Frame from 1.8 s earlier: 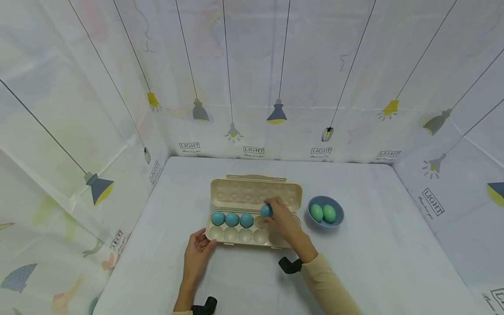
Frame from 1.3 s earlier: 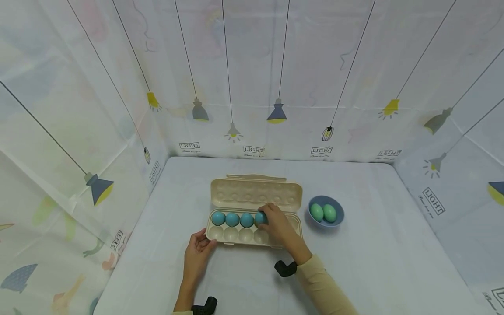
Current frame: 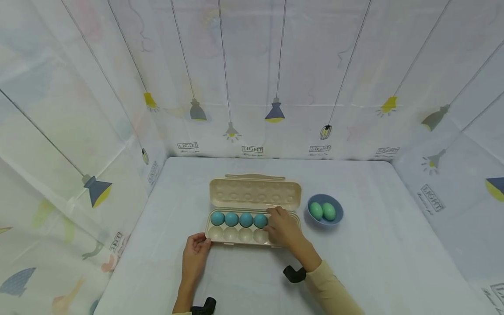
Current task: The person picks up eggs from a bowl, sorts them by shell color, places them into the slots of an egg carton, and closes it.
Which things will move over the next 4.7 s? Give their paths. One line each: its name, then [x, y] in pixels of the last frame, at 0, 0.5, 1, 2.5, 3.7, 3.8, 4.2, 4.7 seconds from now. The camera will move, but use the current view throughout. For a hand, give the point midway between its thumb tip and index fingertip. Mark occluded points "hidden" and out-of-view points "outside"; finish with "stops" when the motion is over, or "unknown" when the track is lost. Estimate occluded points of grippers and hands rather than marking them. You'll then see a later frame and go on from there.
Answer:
green egg: [316, 210] [316, 210] [316, 210] [313, 205] [284, 190] [276, 190] [242, 206] [218, 223]
right hand: [271, 217] [300, 203] [318, 199] [318, 203] [287, 188] [279, 189] [247, 203] [224, 221]

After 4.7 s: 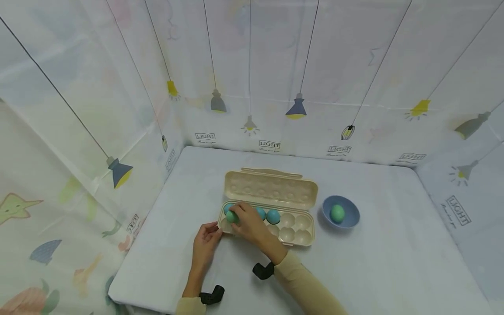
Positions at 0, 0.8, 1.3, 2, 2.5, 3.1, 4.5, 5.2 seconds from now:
green egg: [337, 214] [337, 214] [337, 214] [337, 214] [337, 214] [337, 214] [336, 203] [322, 192]
right hand: [238, 215] [232, 220] [234, 220] [252, 201] [298, 174] [341, 191] [341, 202] [325, 189]

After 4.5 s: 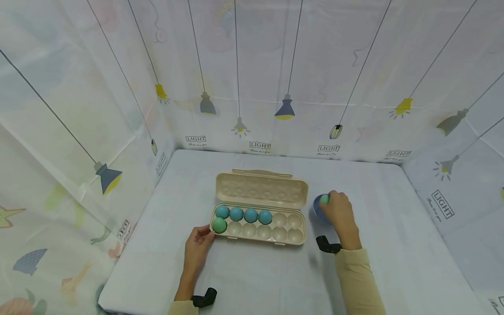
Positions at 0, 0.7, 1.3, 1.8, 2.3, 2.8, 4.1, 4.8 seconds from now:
green egg: [325, 201] [310, 190] [283, 198] [252, 214] [238, 222] [234, 226] stops
right hand: [331, 200] [315, 187] [286, 196] [259, 211] [243, 220] [239, 223] [242, 215] [274, 173]

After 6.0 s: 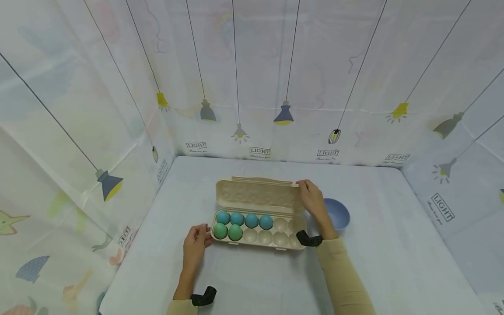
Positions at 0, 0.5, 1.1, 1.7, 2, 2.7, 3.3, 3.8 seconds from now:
beige egg carton: [260, 214] [259, 215] [260, 221] [257, 225] stops
left hand: [214, 223] [221, 181] [228, 191] [232, 221] [232, 229] stops
right hand: [304, 180] [304, 184] [302, 200] [293, 226] [293, 232] stops

